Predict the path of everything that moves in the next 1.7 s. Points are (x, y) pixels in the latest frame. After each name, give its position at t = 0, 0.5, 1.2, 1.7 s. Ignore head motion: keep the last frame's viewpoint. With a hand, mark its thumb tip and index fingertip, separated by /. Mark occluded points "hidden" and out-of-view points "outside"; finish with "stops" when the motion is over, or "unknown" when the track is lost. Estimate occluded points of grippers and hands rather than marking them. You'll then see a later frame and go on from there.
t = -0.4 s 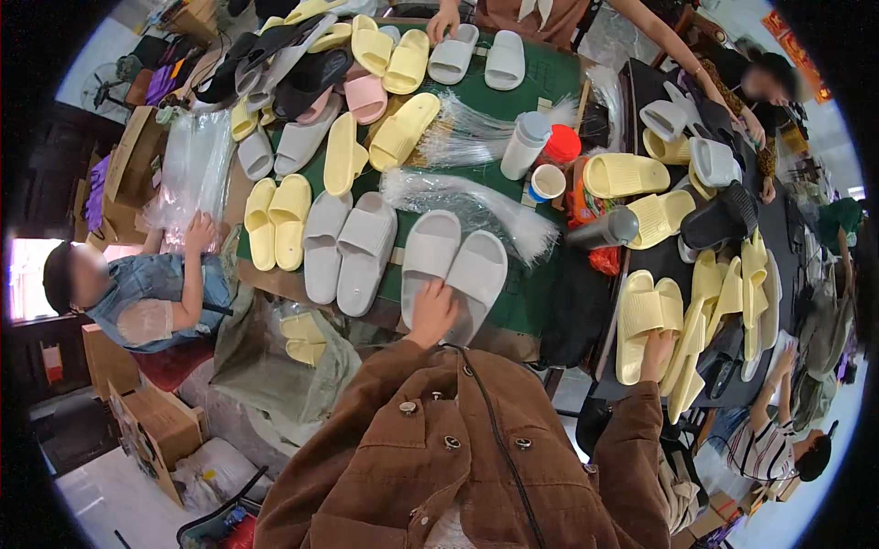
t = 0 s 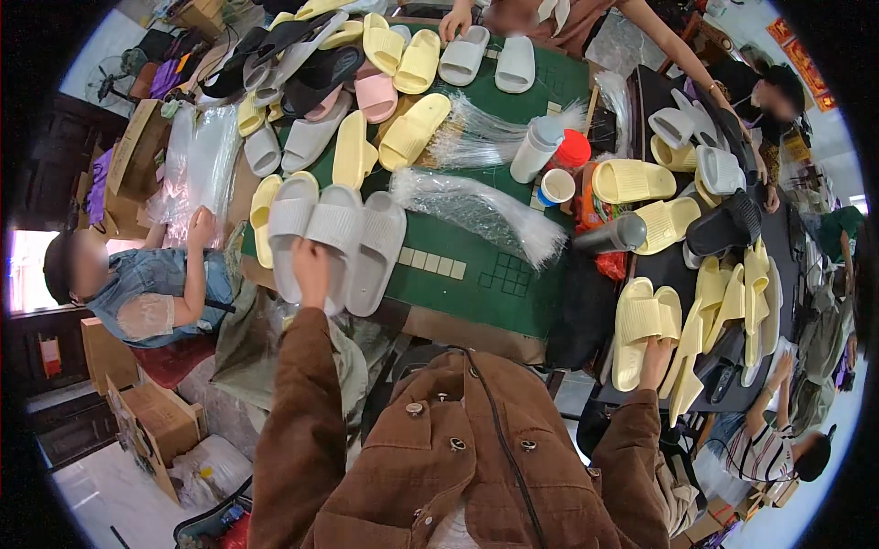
pair of gray slippers: (315, 239) (271, 230) (290, 233) (290, 233)
pair of yellow slippers: (646, 328) (630, 331) (519, 300) (475, 281)
left hand: (318, 247)/(314, 245) (292, 241)/(278, 229) (439, 276)/(440, 254) (446, 292)/(445, 260)
right hand: (655, 332)/(658, 331) (641, 343)/(645, 345) (524, 294)/(529, 287) (541, 326)/(532, 311)

